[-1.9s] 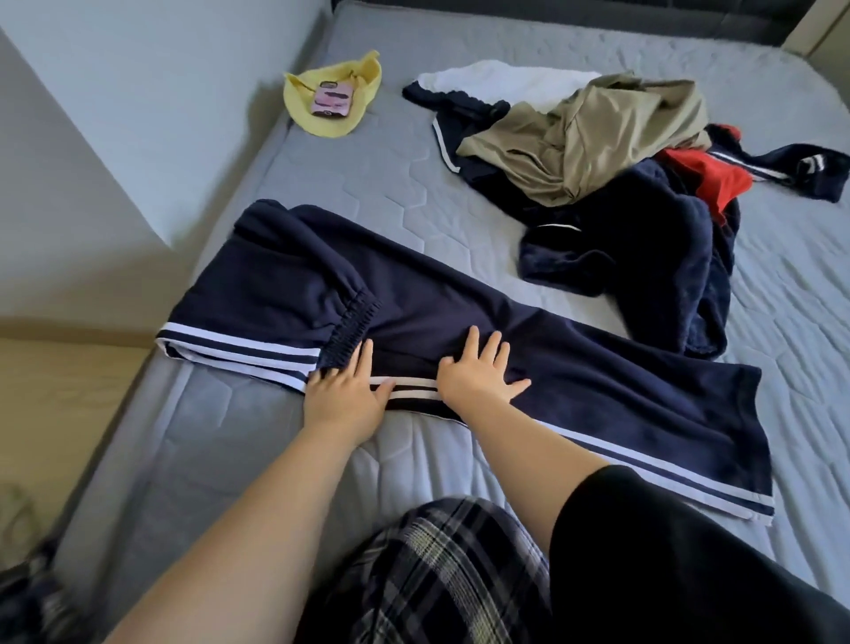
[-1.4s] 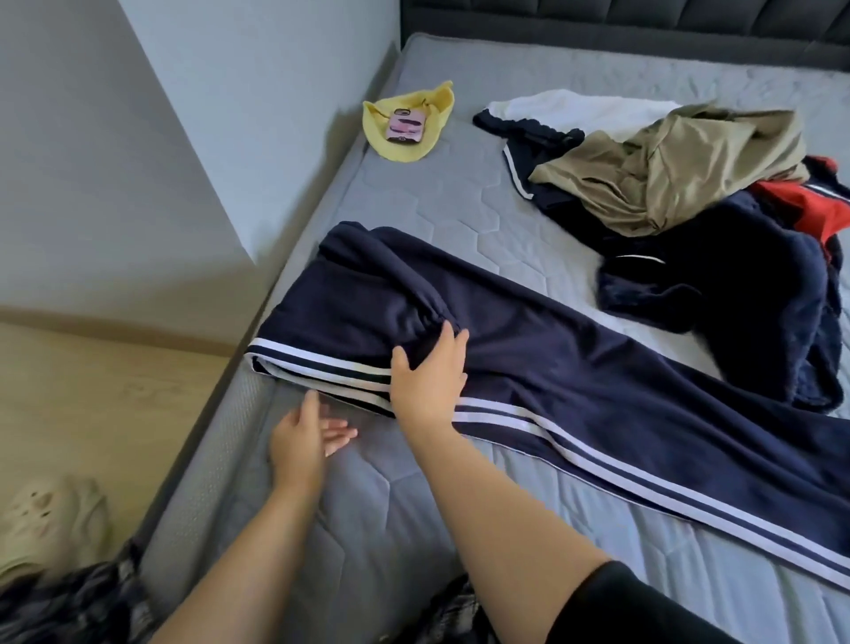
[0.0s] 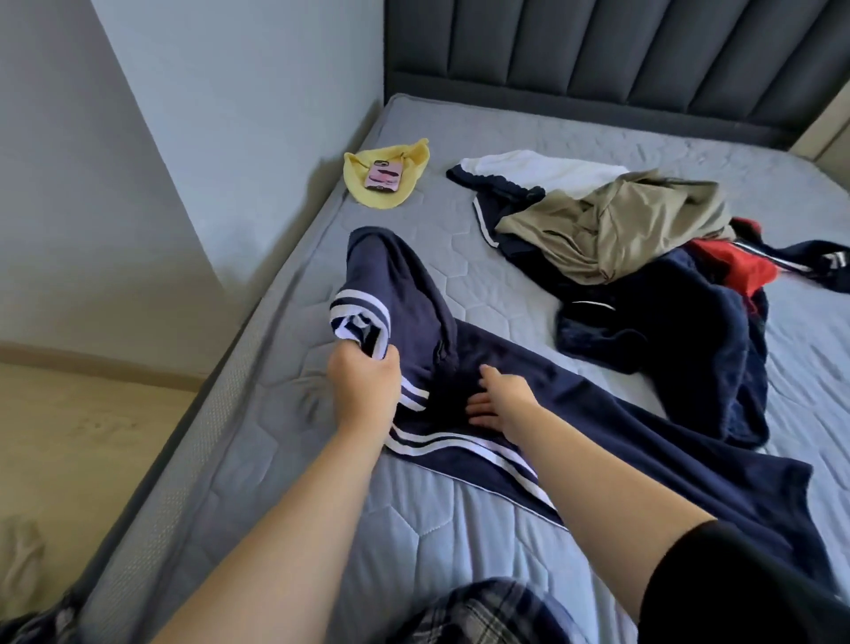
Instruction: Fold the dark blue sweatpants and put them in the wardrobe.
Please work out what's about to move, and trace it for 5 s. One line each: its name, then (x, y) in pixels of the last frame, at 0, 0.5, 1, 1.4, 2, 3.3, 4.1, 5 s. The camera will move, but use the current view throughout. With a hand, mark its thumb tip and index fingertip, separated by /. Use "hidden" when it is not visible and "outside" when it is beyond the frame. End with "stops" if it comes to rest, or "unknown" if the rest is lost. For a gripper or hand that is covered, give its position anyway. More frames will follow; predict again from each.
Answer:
dark blue sweatpants with white stripes: (498, 392) (569, 417) (559, 430) (549, 431) (540, 432) (532, 433) (472, 401) (596, 457)
left hand: (380, 349)/(373, 359) (568, 448)/(552, 455) (556, 420)/(548, 380) (568, 442)/(530, 396) (597, 475)/(581, 411) (503, 391)/(461, 347) (409, 352)/(390, 340) (599, 473)/(571, 416)
right hand: (478, 367)/(473, 390) (597, 412)/(591, 426) (567, 448)/(572, 457) (594, 388)/(597, 391) (609, 374)/(611, 392) (561, 420)/(599, 407) (478, 417)/(498, 394) (627, 436)/(627, 459)

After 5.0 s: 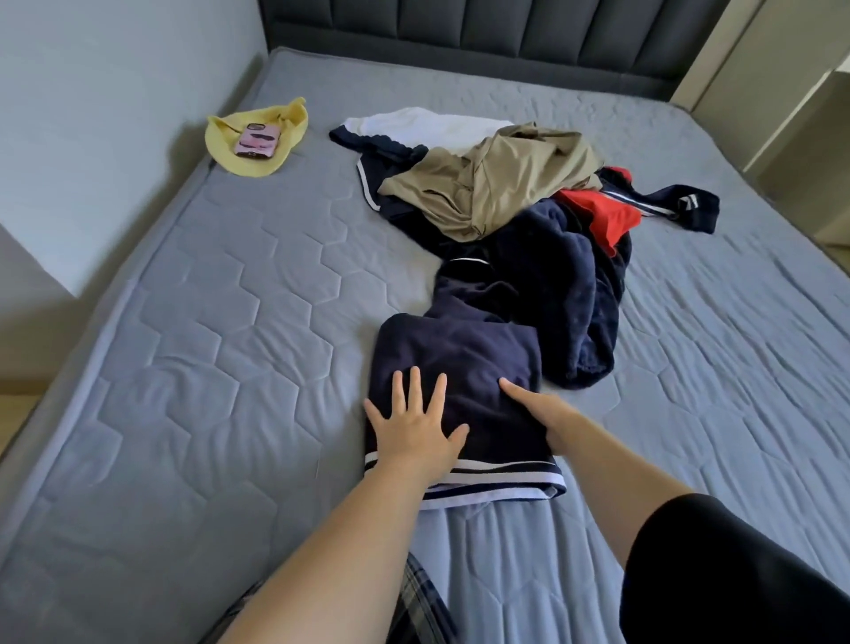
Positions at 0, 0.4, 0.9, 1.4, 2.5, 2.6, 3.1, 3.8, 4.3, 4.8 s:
dark blue sweatpants with white stripes: (465, 405) (466, 409) (564, 301) (628, 174) hidden hidden hidden hidden hidden hidden
left hand: (464, 419)/(440, 370) (478, 444)/(459, 384) (505, 268)/(517, 268) outside unknown
right hand: (489, 382)/(499, 403) (497, 388)/(498, 405) (545, 266)/(575, 270) (757, 48)/(659, 55) unknown

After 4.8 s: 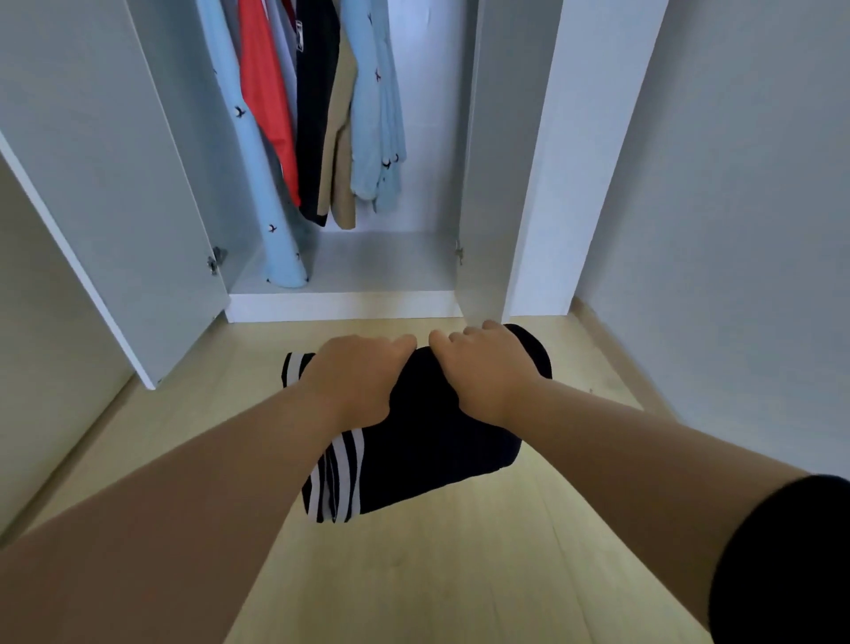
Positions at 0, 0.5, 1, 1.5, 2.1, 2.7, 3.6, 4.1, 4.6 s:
dark blue sweatpants with white stripes: (414, 432) outside hidden outside outside outside outside outside outside
left hand: (387, 380)/(397, 364) outside unknown
right hand: (457, 371)/(450, 356) outside unknown

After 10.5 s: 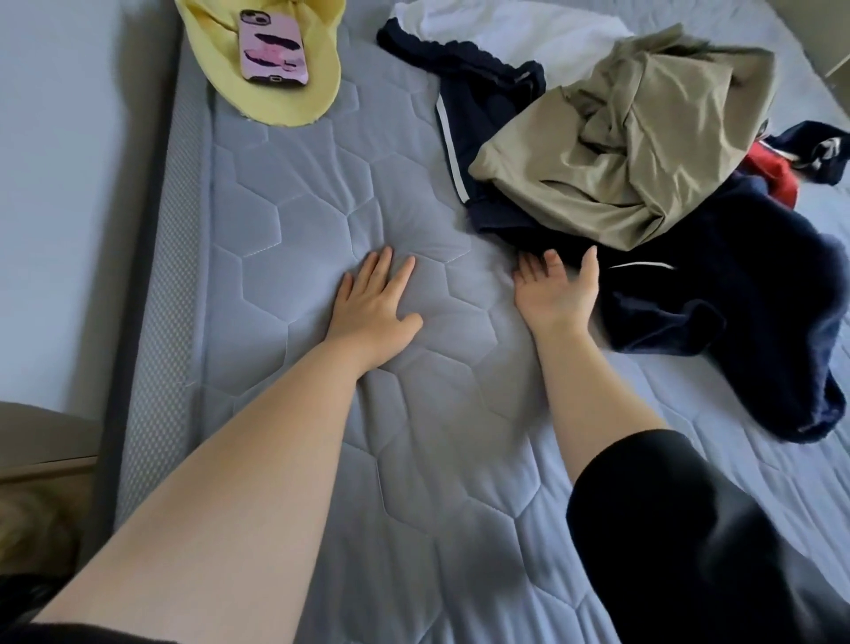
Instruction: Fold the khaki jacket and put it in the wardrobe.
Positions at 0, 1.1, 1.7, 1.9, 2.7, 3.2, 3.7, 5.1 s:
khaki jacket: (635, 139) (571, 218) (544, 314) (511, 350) (435, 466) (476, 471) (497, 453) (368, 503)
left hand: (410, 309)/(408, 249) (369, 379)/(366, 344) (168, 541)/(173, 553) (141, 568)/(139, 618) (79, 596)/(123, 564) (248, 557)/(242, 472) (326, 596)/(341, 507) outside
right hand: (584, 243)/(539, 241) (475, 404)/(471, 400) (427, 396)/(484, 342) (440, 514)/(432, 480) (496, 488)/(474, 488) (771, 610)/(831, 526) (617, 515)/(750, 511) (527, 478)/(579, 365)

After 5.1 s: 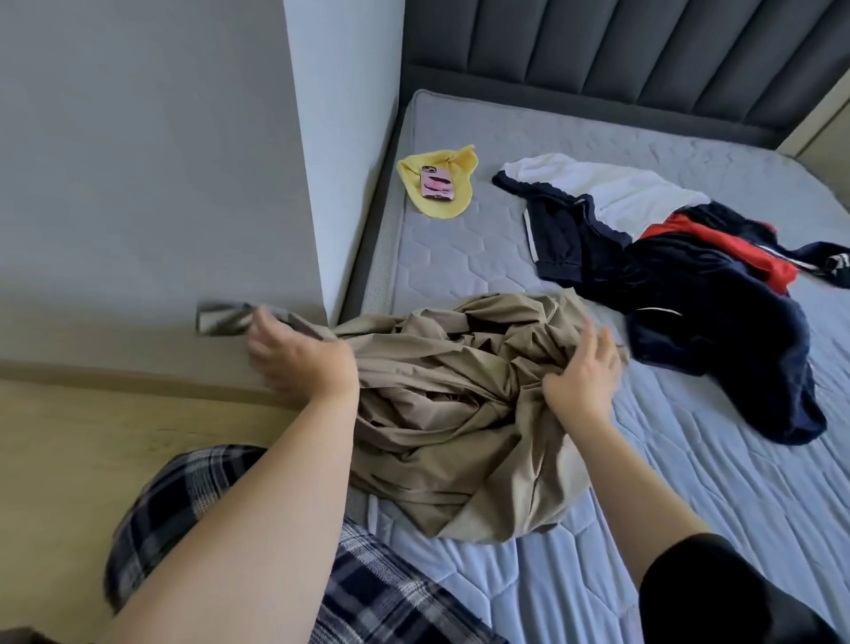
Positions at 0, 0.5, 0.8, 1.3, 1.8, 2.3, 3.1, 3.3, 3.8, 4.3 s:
khaki jacket: (465, 405) (471, 408) (471, 419) (467, 412) (466, 414) (472, 422) (362, 18) outside outside outside
left hand: (312, 340)/(263, 310) (448, 408)/(441, 423) (419, 354)/(420, 377) (420, 352)/(400, 316) (398, 407)/(389, 412) (381, 334)/(401, 318) outside unknown
right hand: (559, 379)/(589, 319) (573, 350)/(559, 343) (560, 381)/(571, 388) (501, 300)/(482, 304) (531, 337)/(522, 333) (437, 301)/(453, 285) unknown

